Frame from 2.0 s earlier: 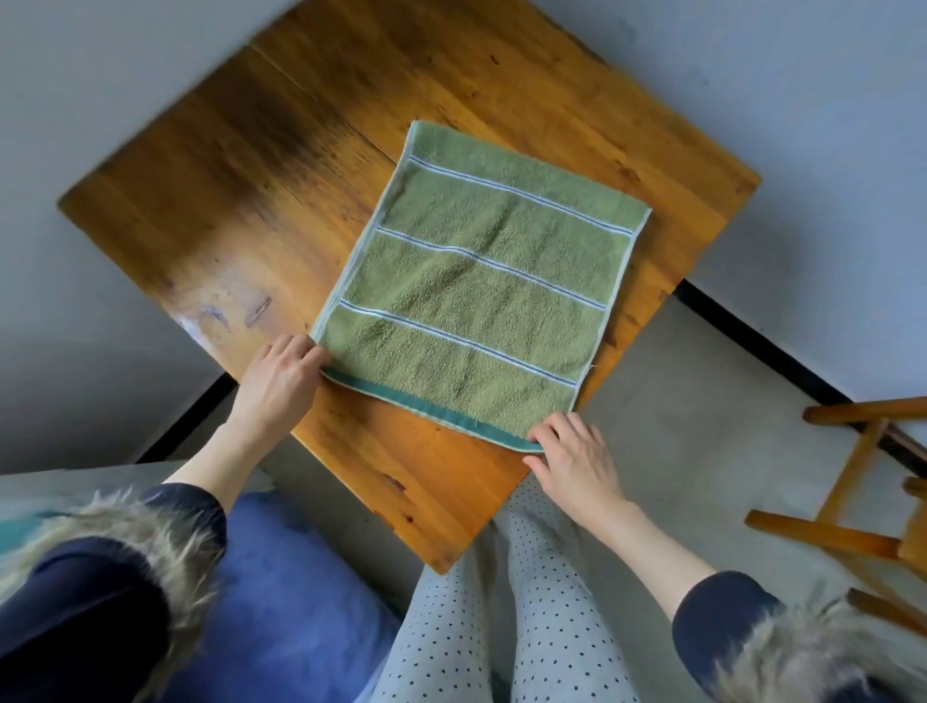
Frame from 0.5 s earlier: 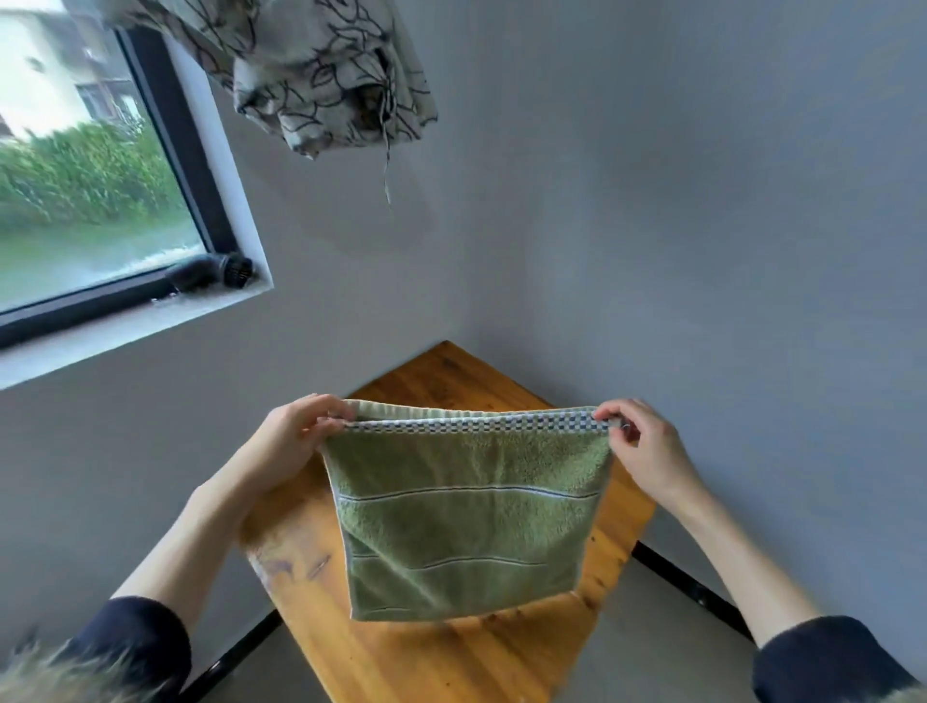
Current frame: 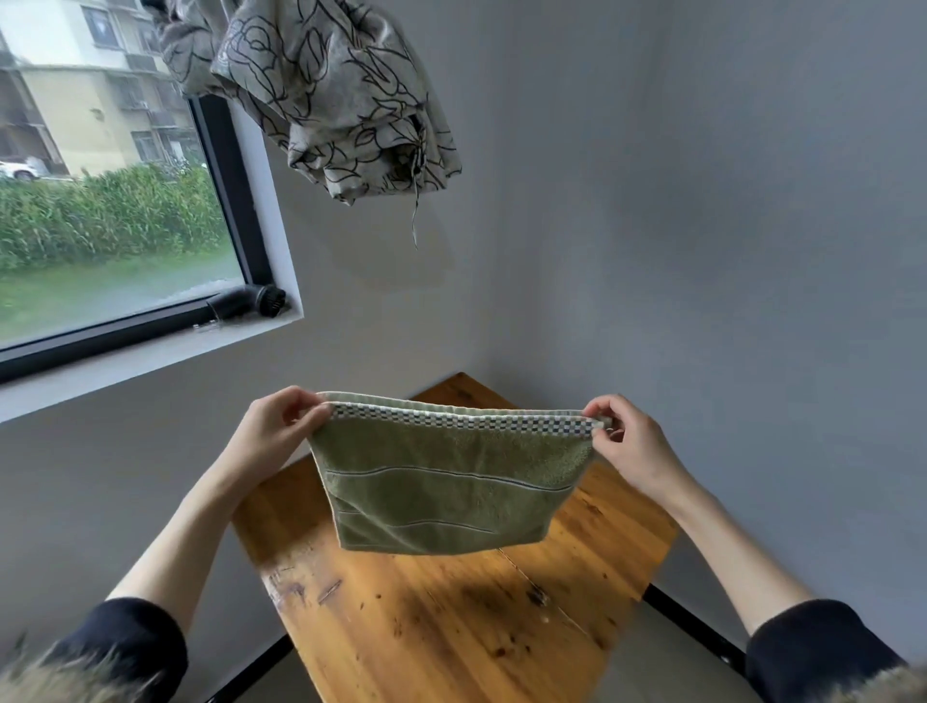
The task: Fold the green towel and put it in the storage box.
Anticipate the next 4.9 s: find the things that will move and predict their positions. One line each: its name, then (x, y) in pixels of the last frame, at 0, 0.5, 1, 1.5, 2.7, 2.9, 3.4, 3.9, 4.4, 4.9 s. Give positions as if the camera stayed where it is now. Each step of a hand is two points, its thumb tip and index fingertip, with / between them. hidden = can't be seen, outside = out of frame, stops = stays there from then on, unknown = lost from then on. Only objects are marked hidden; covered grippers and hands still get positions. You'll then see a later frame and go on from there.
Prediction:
green striped towel: (449, 475) (422, 503) (413, 484) (411, 499) (422, 449) (421, 400) (441, 556) (464, 618) (453, 600) (450, 608)
left hand: (329, 410)/(327, 411) (300, 391)/(303, 390) (289, 383)/(279, 386) (266, 398)/(270, 392) (289, 396)/(291, 395) (290, 367)/(292, 365) (335, 626)/(338, 629) (358, 670)/(360, 675) (352, 581)/(348, 590) (350, 578)/(349, 585)
right hand: (595, 429)/(583, 419) (577, 430)/(571, 427) (573, 419)/(570, 416) (558, 414)/(554, 407) (523, 351)/(515, 357) (529, 327)/(520, 330) (555, 534)/(547, 540) (561, 575)/(556, 583) (510, 514)/(507, 521) (509, 522)/(505, 529)

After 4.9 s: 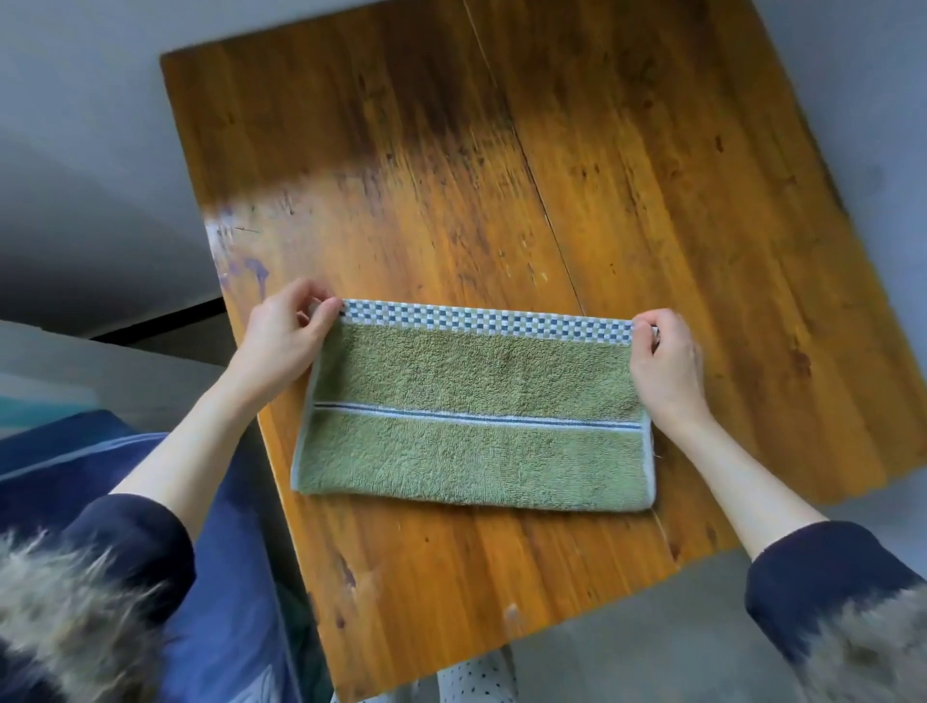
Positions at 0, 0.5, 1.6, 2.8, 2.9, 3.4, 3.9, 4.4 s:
green striped towel: (478, 407) (476, 405) (478, 410) (398, 405) (392, 400) (465, 378) (485, 403) (483, 406)
left hand: (337, 296)/(335, 303) (451, 425)/(444, 371) (359, 454)/(343, 404) (214, 435)/(216, 432) (204, 413)/(207, 409) (486, 445)/(477, 431) (500, 512)/(505, 468) (474, 489)/(505, 475)
right hand: (642, 323)/(628, 330) (490, 444)/(496, 389) (459, 450)/(473, 389) (399, 475)/(414, 414) (393, 466)/(409, 405) (569, 449)/(536, 442) (556, 395)/(568, 377) (544, 370)/(543, 378)

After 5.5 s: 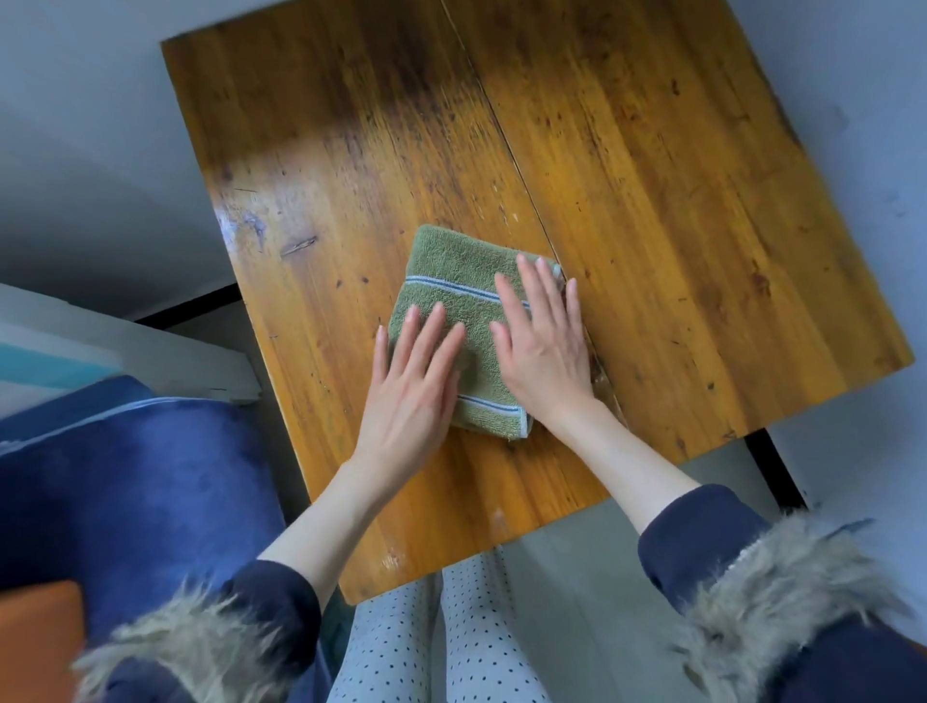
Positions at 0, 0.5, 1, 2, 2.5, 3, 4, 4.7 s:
green striped towel: (475, 330) (473, 332) (467, 340) (423, 423) outside outside outside outside
left hand: (451, 369)/(456, 328) (451, 359)/(453, 323) (411, 313)/(389, 294) (357, 413)/(352, 412) outside outside outside outside
right hand: (498, 318)/(504, 269) (521, 322)/(525, 286) (528, 334)/(530, 361) (472, 388)/(472, 384) (0, 585)/(6, 560) outside outside outside

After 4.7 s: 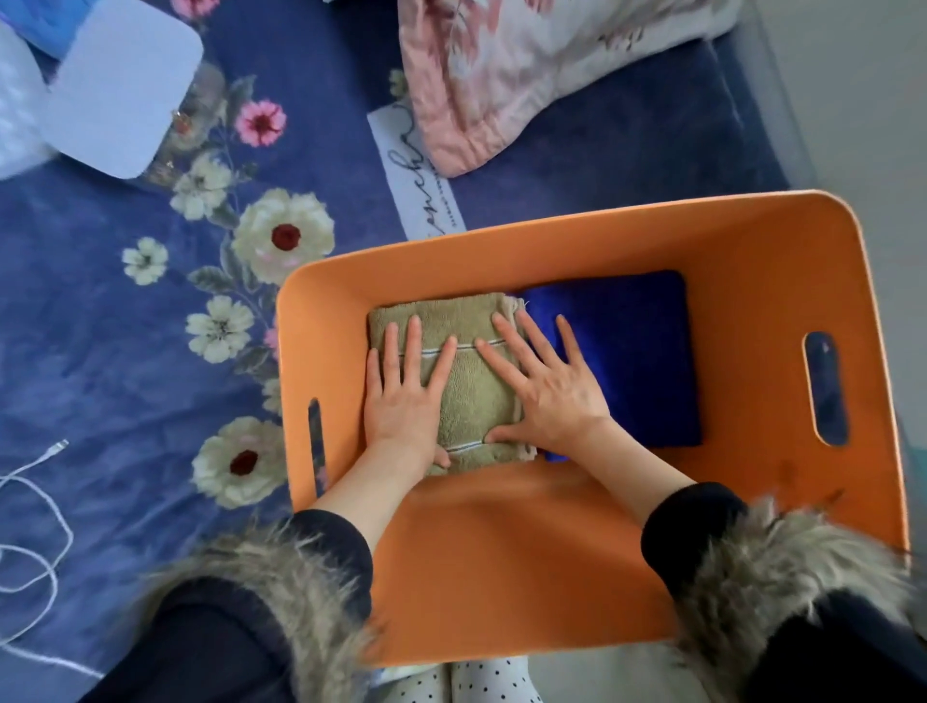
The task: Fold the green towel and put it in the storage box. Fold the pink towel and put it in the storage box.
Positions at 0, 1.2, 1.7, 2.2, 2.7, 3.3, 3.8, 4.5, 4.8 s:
green striped towel: (452, 381) (437, 425) stops

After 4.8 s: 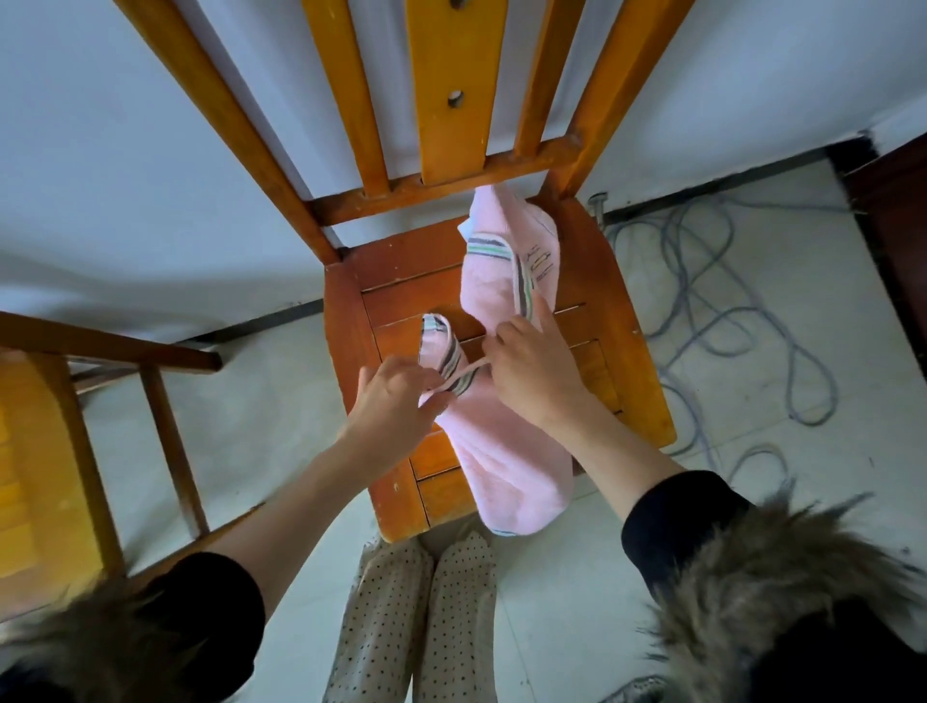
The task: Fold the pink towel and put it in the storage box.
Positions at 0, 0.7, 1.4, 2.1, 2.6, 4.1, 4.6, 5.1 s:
pink towel with striped edges: (500, 374) hidden hidden hidden hidden hidden hidden outside

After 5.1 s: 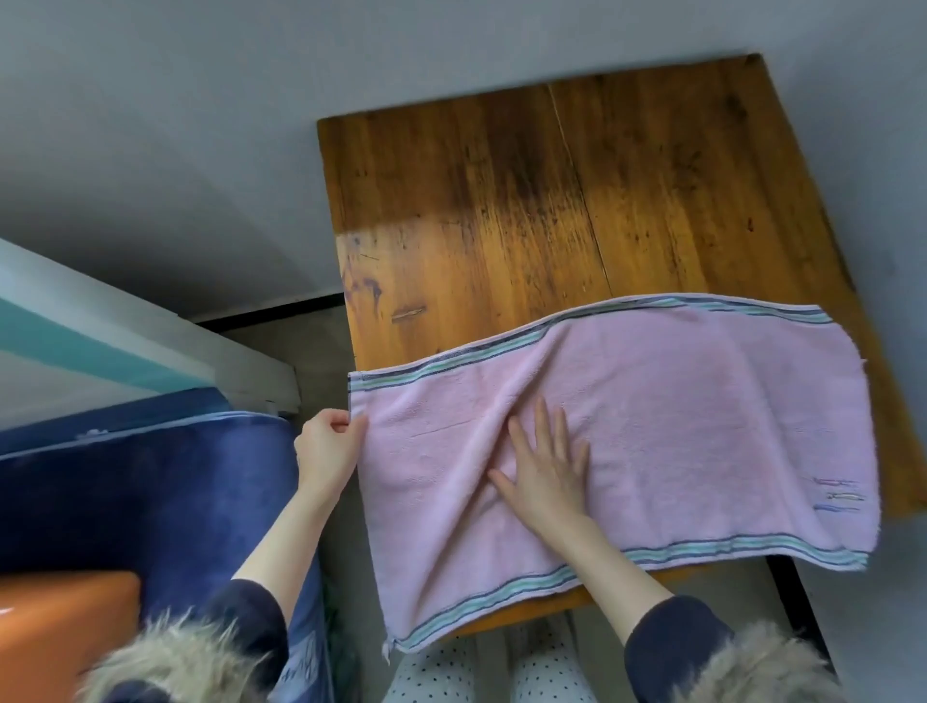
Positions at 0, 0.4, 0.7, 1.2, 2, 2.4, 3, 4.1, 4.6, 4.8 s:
pink towel with striped edges: (608, 442) (592, 435) (627, 442) (639, 448) (728, 461) (695, 434) (664, 432) (521, 515) (522, 516) (531, 526)
left hand: (362, 412)/(363, 422) (323, 350)/(328, 357) (455, 365)/(467, 377) (461, 341)/(473, 363) (853, 299)/(874, 324) (822, 367)/(818, 364) (693, 396)/(714, 358) (445, 420)/(449, 397) (435, 431)/(431, 433) (426, 450)/(421, 455)
right hand: (488, 464)/(510, 409) (453, 426)/(462, 399) (435, 449)/(446, 457) (480, 435)/(462, 432) (832, 501)/(851, 542) (886, 495)/(883, 476) (756, 479)/(763, 439) (628, 419)/(615, 387) (636, 427)/(640, 434) (669, 440)/(674, 455)

